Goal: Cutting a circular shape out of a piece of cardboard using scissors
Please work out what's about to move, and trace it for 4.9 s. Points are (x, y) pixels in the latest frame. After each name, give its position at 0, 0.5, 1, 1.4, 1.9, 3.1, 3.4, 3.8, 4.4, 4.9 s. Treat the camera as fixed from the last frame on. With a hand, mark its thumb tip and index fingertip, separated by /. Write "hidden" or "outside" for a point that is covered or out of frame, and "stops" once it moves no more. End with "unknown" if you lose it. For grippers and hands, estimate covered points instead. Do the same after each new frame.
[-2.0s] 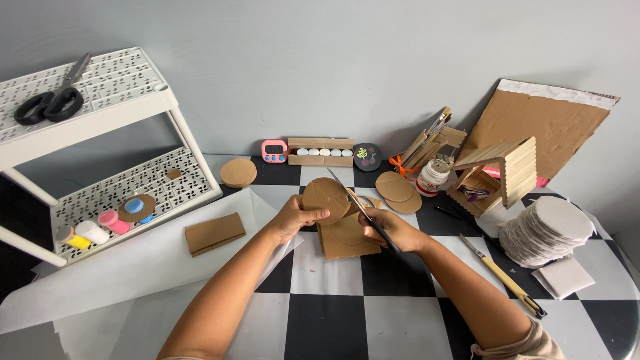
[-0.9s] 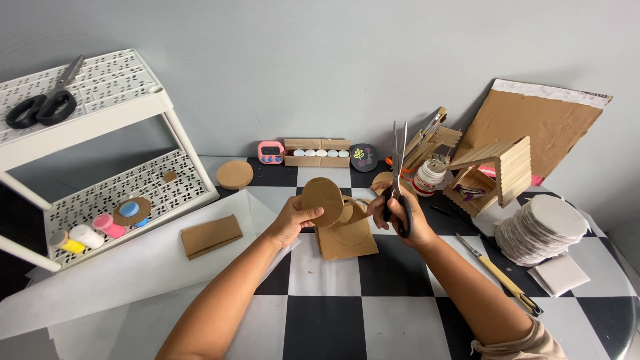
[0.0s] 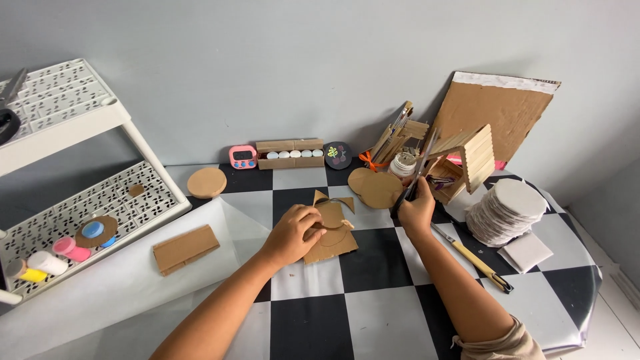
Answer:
black-handled scissors: (413, 181) (388, 180) (380, 186) (379, 185) (387, 183) (400, 179) stops
curved cardboard offcut: (332, 201) (312, 186) (297, 197) (296, 199) hidden (290, 203) stops
left hand: (321, 231)/(320, 226) (303, 207)/(302, 195) (292, 218)/(300, 211) (306, 214)/(305, 210) (311, 202)/(309, 203) (391, 152)/(403, 126) (396, 144)/(398, 138) (390, 142)/(388, 142) (387, 147)/(385, 145) (381, 152)/(383, 141)
right hand: (397, 194)/(404, 184) (392, 199)/(395, 187) (377, 200)/(384, 191) (379, 202)/(383, 193) (386, 200)/(390, 191) (390, 187)/(396, 185) stops

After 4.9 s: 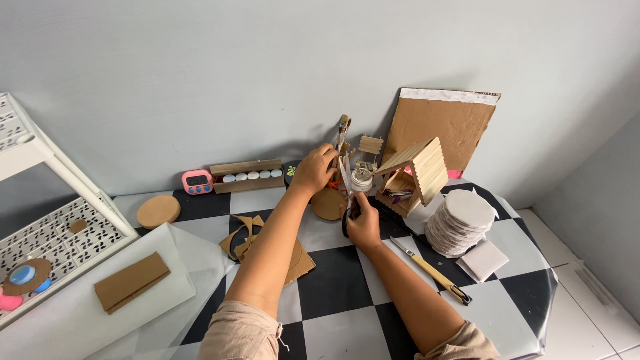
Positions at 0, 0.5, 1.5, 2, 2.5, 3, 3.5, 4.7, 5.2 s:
black-handled scissors: (350, 194) (348, 194) (352, 192) (346, 194) (342, 196) (338, 202) (329, 208) (295, 245) (294, 241)
cardboard square with traced circle: (298, 260) (298, 260) (298, 260) (298, 260) (280, 254) (266, 218) (299, 224) (259, 200) (266, 213)
left hand: (335, 168)/(336, 157) (337, 164)/(337, 159) (308, 156)/(314, 145) (279, 234)/(276, 218) (275, 254)/(269, 219) (239, 208)/(246, 204) (280, 254)/(273, 219) (269, 220)/(266, 213) (289, 232)/(282, 226)
right hand: (342, 202)/(347, 197) (342, 204)/(347, 199) (347, 203)/(350, 197) (341, 205)/(347, 197) (338, 208)/(344, 200) (322, 216)/(329, 209) (310, 228)/(316, 224) (287, 259)/(281, 258) (290, 252)/(283, 260)

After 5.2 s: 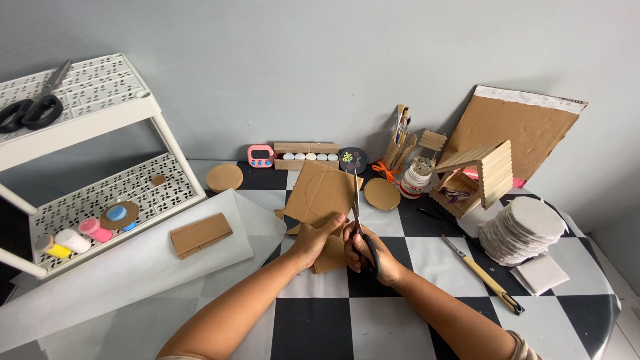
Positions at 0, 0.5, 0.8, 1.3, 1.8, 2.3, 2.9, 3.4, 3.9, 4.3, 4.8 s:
black-handled scissors: (357, 222) (359, 220) (359, 220) (363, 220) (362, 217) stops
left hand: (348, 215)/(339, 208) (348, 217)/(338, 212) (344, 220)/(338, 228) (349, 222)/(343, 230) (347, 219)/(342, 230) (346, 220)/(339, 234) (342, 226)/(334, 233) (348, 228)/(340, 237) (347, 229)/(336, 237) (341, 231)/(333, 234) (340, 233)/(336, 235)
right hand: (354, 232)/(343, 238) (354, 230)/(350, 239) (353, 229)/(350, 238) (358, 226)/(353, 235) (358, 226)/(353, 235) (357, 226)/(355, 235) (363, 224)/(359, 234) stops

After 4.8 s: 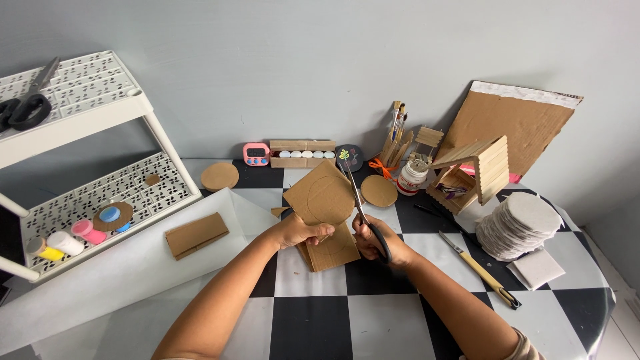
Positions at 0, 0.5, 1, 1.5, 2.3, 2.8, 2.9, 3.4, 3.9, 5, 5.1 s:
cardboard square with traced circle: (321, 195) (321, 197) (322, 200) (323, 202) (336, 182) (327, 188) (326, 189) (325, 188) (325, 189) (328, 193) (329, 193)
left hand: (336, 230)/(331, 233) (331, 235)/(328, 238) (330, 238)/(327, 241) (328, 241)/(320, 245) (326, 209)/(331, 208) (337, 208)/(337, 230) (336, 207)/(338, 228) (331, 208)/(334, 225) (329, 208)/(331, 225) (334, 214)/(332, 231) (333, 214)/(331, 231)
right hand: (360, 222)/(357, 232) (361, 223)/(358, 233) (363, 224)/(359, 234) (365, 227)/(365, 234) (367, 215)/(353, 199) (359, 222)/(345, 225) (359, 222)/(348, 227) (357, 224)/(352, 230) (356, 225)/(354, 231) (364, 222)/(359, 230) (364, 222)/(359, 231)

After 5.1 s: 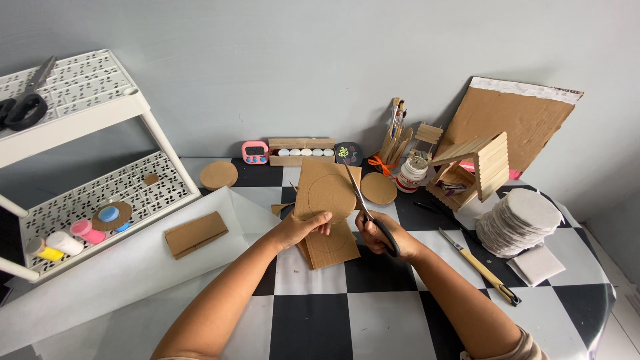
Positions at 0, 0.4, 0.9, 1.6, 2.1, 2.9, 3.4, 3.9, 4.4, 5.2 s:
left hand: (332, 212)/(331, 229) (331, 215)/(328, 231) (327, 219)/(322, 231) (328, 223)/(321, 232) (328, 229)/(322, 234) (331, 215)/(327, 223) (337, 214)/(334, 220) (337, 213)/(331, 218) (332, 214)/(325, 220) (330, 216)/(321, 220)
right hand: (364, 219)/(359, 228) (365, 220)/(360, 230) (362, 223)/(361, 232) (365, 224)/(365, 233) (367, 225)/(367, 233) (362, 219)/(348, 219) (356, 224)/(344, 225) (355, 225)/(350, 232) (355, 228)/(353, 235) (356, 227)/(358, 235)

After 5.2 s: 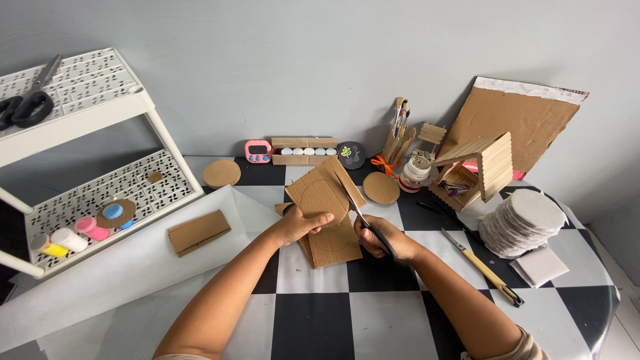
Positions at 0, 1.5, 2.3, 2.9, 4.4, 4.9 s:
black-handled scissors: (360, 215) (360, 218) (354, 211) (349, 205) (351, 209) (351, 210)
left hand: (332, 216)/(324, 220) (335, 227)/(327, 226) (339, 206)/(332, 215) (329, 202)/(322, 210) (331, 213)/(324, 218) (329, 214)/(321, 220)
right hand: (359, 227)/(360, 235) (357, 231)/(359, 237) (351, 222)/(339, 210) (346, 211)/(334, 215) (352, 220)/(347, 228) (349, 220)/(350, 229)

